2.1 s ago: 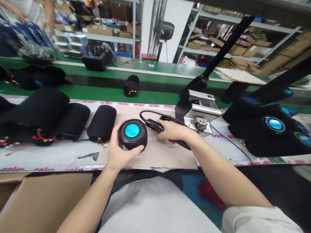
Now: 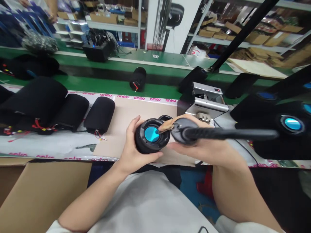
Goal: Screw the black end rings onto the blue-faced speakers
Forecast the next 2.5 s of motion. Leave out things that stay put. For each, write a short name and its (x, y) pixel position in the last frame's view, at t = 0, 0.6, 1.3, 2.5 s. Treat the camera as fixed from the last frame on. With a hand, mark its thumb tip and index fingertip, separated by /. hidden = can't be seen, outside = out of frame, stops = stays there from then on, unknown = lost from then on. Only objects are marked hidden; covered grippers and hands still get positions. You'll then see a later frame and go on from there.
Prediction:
black electric screwdriver: (185, 131) (203, 129) (184, 133) hidden
black blue-faced speaker: (151, 137) (156, 139) stops
black plastic end ring: (164, 123) (169, 129) (159, 136) (160, 136)
left hand: (163, 154)/(139, 117) (169, 158)/(144, 118) (171, 158)/(148, 117) (167, 153)/(157, 123)
right hand: (166, 143)/(167, 130) (169, 148)/(179, 118) (161, 150)/(168, 122) unknown

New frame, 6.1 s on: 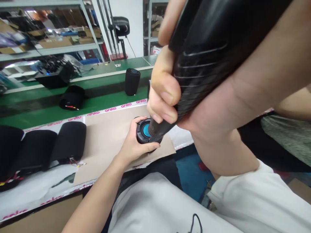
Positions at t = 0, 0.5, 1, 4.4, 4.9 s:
black blue-faced speaker: (147, 132) (148, 139) (154, 135) hidden (62, 102)
black blue-faced speaker: (132, 82) (132, 82) (132, 82) (111, 84) (116, 138)
black plastic end ring: (147, 131) (148, 139) (149, 133) hidden hidden
left hand: (159, 145)/(146, 119) (161, 142)/(151, 124) (159, 145)/(145, 120) (121, 83)/(106, 69) (126, 146)/(110, 122)

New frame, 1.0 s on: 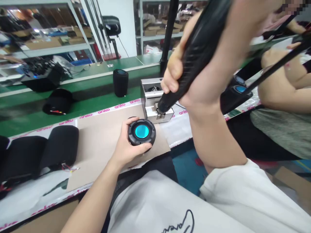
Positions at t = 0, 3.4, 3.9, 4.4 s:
black blue-faced speaker: (142, 135) hidden (45, 107) (45, 107)
black blue-faced speaker: (121, 83) (103, 85) (108, 139) (104, 141)
left hand: (152, 144)/(137, 120) (112, 84)/(96, 69) (119, 147)/(102, 124) (120, 150)/(101, 127)

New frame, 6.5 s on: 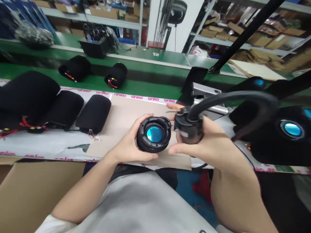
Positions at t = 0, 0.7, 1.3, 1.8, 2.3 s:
black electric screwdriver: (189, 126) (180, 132) (177, 129) (179, 131) outside
black blue-faced speaker: (154, 135) (153, 137) (152, 138) (152, 137) (162, 139)
left hand: (159, 159)/(153, 114) (161, 161)/(155, 114) (160, 162)/(157, 119) (166, 166)/(154, 116) (173, 153)/(164, 121)
right hand: (163, 148)/(168, 113) (159, 152)/(161, 118) (161, 147)/(167, 127) (158, 148)/(163, 123) outside

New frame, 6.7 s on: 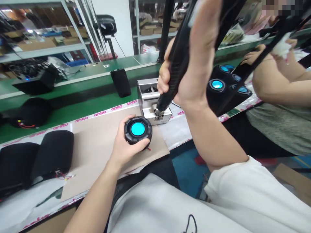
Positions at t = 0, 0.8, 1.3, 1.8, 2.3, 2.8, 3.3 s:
black electric screwdriver: hidden (172, 71) (169, 77) (182, 68) (196, 58) (166, 83) (168, 81)

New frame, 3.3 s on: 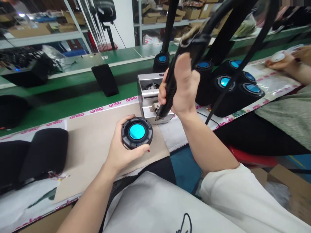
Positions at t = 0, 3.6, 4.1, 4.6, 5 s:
black electric screwdriver: (175, 78) (197, 124) (220, 118) (248, 110) (205, 115)
black blue-faced speaker: (137, 134) (111, 140) (92, 129) (66, 112) (40, 96)
black plastic end ring: (137, 132) (106, 137) hidden hidden hidden
left hand: (151, 143)/(133, 117) (136, 152)/(113, 127) unknown
right hand: (190, 51)/(166, 86) (224, 116)/(183, 122) unknown

